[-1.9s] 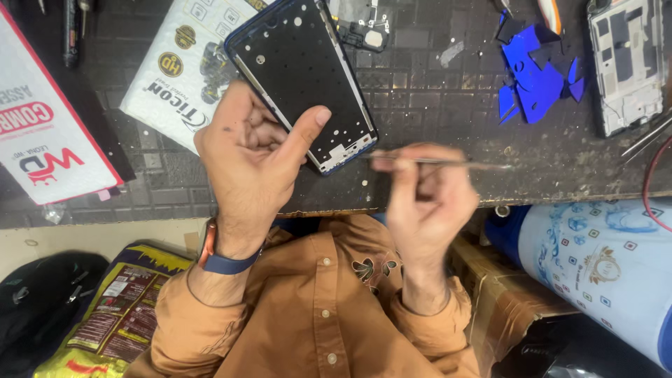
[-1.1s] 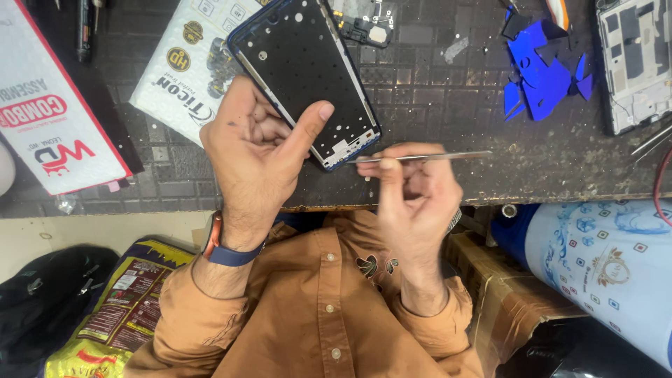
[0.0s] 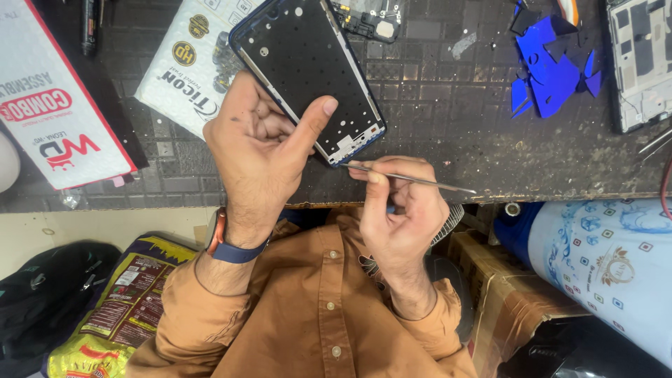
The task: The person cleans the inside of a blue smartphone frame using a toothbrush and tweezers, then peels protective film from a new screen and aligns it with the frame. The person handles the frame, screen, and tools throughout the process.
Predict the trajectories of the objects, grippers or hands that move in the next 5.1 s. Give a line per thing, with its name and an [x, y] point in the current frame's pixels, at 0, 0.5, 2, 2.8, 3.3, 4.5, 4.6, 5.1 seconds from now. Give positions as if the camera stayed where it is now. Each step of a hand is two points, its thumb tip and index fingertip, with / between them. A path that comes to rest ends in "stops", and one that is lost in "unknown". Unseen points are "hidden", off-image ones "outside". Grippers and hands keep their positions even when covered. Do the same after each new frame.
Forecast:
blue smartphone frame: [307, 73] [306, 75] [303, 69] [282, 74] [352, 120] [299, 146] [292, 143] [285, 165]
metal tweezers: [407, 178] [411, 178] [409, 182] [463, 14] stops
white and orange toothbrush: [568, 11] [568, 11] [568, 11] outside [459, 206] [440, 273] [433, 267] [439, 257]
left hand: [325, 97]/[297, 90] [324, 98]/[297, 91] [316, 97]/[292, 86] [288, 96]/[273, 67] [351, 135]/[353, 112] [265, 196]/[383, 135] [279, 202]/[385, 129] [260, 222]/[374, 149]
right hand: [375, 167]/[380, 164] [378, 167]/[384, 166] [384, 161]/[388, 160] outside [410, 215]/[420, 182] [424, 237]/[448, 247] [411, 238]/[424, 246] [427, 239]/[427, 241]

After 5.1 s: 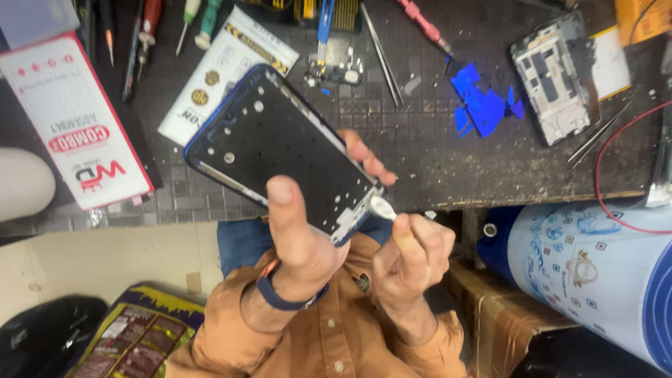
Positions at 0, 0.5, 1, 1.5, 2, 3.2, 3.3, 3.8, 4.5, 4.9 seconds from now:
blue smartphone frame: [284, 154] [288, 145] [282, 161] [268, 225] [277, 260] [354, 166] [347, 163] [341, 159] [338, 164] [336, 157]
white and orange toothbrush: [404, 229] [384, 255] [414, 254] [374, 281] [386, 225] [431, 155] [422, 154] [435, 162] [432, 208] [428, 206]
left hand: [268, 185]/[345, 147] [262, 201]/[346, 151] [184, 216]/[339, 148] [262, 284]/[329, 170] [291, 280]/[316, 195] [349, 222]/[314, 193] [360, 206]/[341, 164] [374, 192]/[373, 130] [381, 189]/[383, 137] [380, 187]/[383, 133]
right hand: [402, 233]/[398, 227] [393, 244]/[390, 238] [405, 251]/[424, 241] [376, 273]/[371, 261] [389, 244]/[387, 220] [415, 146]/[412, 159] [403, 144]/[404, 156] [424, 155]/[438, 130] [409, 187]/[400, 165] [407, 178]/[398, 159]

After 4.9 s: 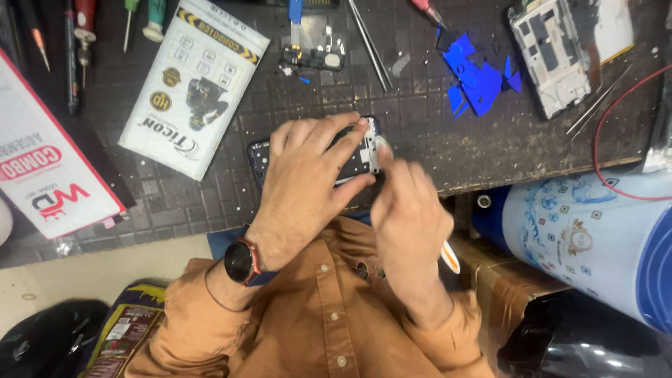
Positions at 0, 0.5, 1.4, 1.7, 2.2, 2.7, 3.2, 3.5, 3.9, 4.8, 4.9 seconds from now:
blue smartphone frame: [315, 154] [316, 155] [313, 155] [313, 156] [314, 156] [315, 155] [314, 157] [310, 164] [313, 168] [307, 153] [307, 153]
white and orange toothbrush: [418, 204] [421, 190] [421, 211] [420, 199] [431, 237] [424, 202] [416, 171] [403, 147] [405, 156] [419, 208] [409, 196]
left hand: [366, 182]/[364, 124] [367, 184]/[363, 124] [366, 184]/[362, 124] [365, 185]/[361, 125] [368, 184]/[362, 122] [368, 186]/[363, 122] [365, 187]/[356, 127] [362, 195]/[353, 131] [294, 189]/[231, 154] [337, 190]/[339, 168] [338, 189]/[341, 167]
right hand: [394, 171]/[383, 151] [396, 164]/[387, 151] [394, 179]/[385, 161] [396, 171]/[387, 152] [408, 207]/[402, 193] [396, 173]/[387, 161] [396, 144]/[397, 125] [363, 132]/[372, 118] [372, 135]/[384, 132] [387, 190]/[374, 173] [379, 180]/[363, 163]

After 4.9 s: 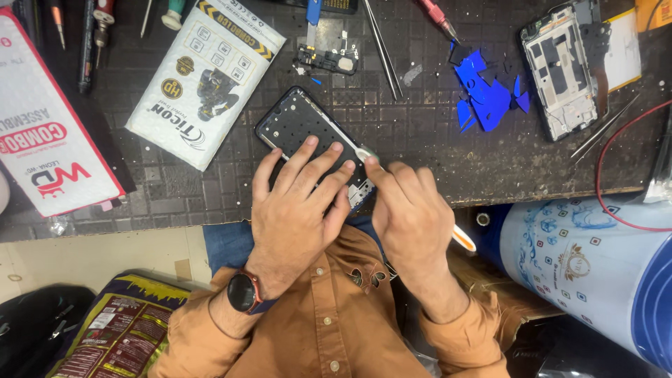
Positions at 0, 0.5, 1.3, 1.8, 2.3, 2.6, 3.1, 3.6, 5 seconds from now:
blue smartphone frame: [317, 149] [315, 149] [333, 157] [422, 159] [422, 169] [379, 171] [327, 152] [324, 145] [327, 142]
white and orange toothbrush: [416, 200] [407, 186] [383, 157] [404, 223] [409, 227] [427, 183] [384, 185] [381, 189] [391, 195]
white Ticon screen pouch: [206, 80] [206, 80] [206, 80] [206, 80] [251, 94] [314, 164] [317, 143] [320, 138] [322, 134]
left hand: [345, 188]/[350, 165] [343, 186]/[346, 162] [269, 207]/[239, 204] [255, 183]/[226, 168] [249, 168]/[165, 111] [264, 179]/[271, 111] [302, 165]/[251, 124] [319, 161]/[312, 121] [339, 163]/[330, 118]
right hand: [386, 182]/[373, 164] [379, 173]/[365, 150] [350, 210]/[377, 144] [495, 213]/[412, 146] [490, 232]/[415, 153] [402, 238]/[409, 160] [326, 208]/[379, 154] [328, 205]/[378, 151] [380, 188]/[372, 150]

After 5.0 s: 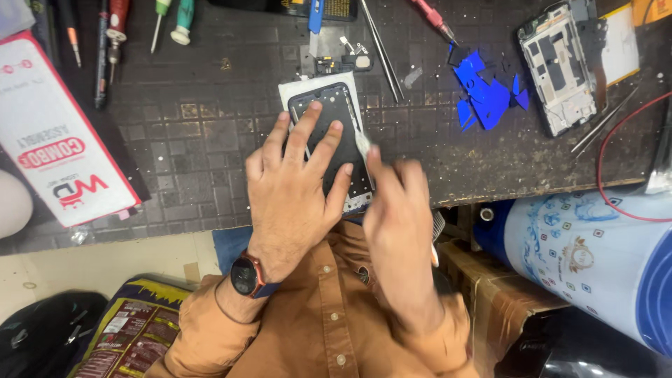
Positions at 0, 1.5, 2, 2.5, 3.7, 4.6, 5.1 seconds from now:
blue smartphone frame: [332, 149] [333, 149] [303, 150] [313, 150] [319, 147] [317, 149] [314, 170]
white and orange toothbrush: [395, 197] [410, 204] [377, 180] [394, 178] [408, 175] [406, 172] [450, 135]
white Ticon screen pouch: [328, 142] [328, 142] [308, 143] [317, 141] [317, 141] [317, 141] [321, 160]
left hand: [345, 169]/[335, 126] [342, 171]/[331, 127] [332, 191]/[258, 130] [336, 192]/[275, 139] [337, 183]/[280, 135] [339, 184]/[280, 136] [304, 216]/[293, 146]
right hand: [384, 191]/[375, 156] [400, 191]/[403, 163] [375, 182]/[371, 138] [380, 182]/[373, 180] [384, 162]/[366, 144] [386, 158]/[375, 141] [446, 125]/[451, 115]

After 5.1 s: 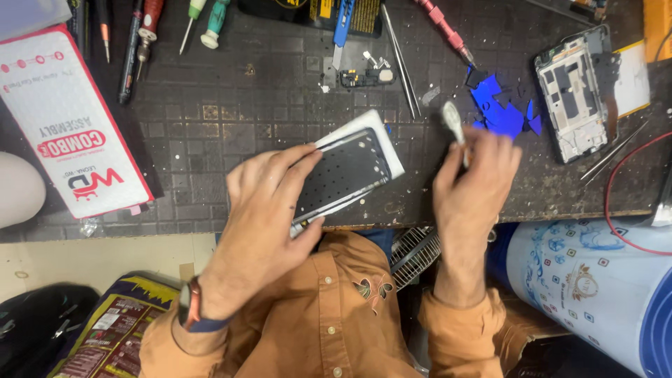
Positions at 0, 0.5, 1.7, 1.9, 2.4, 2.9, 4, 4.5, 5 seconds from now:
blue smartphone frame: [331, 178] [336, 182] [341, 182] [344, 181] stops
metal tweezers: [402, 64] [394, 55] [464, 179] [442, 202] [429, 199] [432, 199] [445, 246] [435, 248] [474, 144]
white and orange toothbrush: [464, 155] [463, 112] stops
small black speaker module: [368, 77] [364, 80] [395, 106] stops
left hand: [316, 223]/[313, 154] [341, 222]/[338, 149] [345, 219]/[344, 157] stops
right hand: [460, 145]/[465, 136] [395, 74]/[407, 59] [473, 173]/[476, 173] [449, 199]/[455, 197] [448, 193]/[452, 193] [439, 198]/[445, 194] [442, 253]/[463, 251] [431, 257]/[451, 256] [486, 138]/[491, 131]

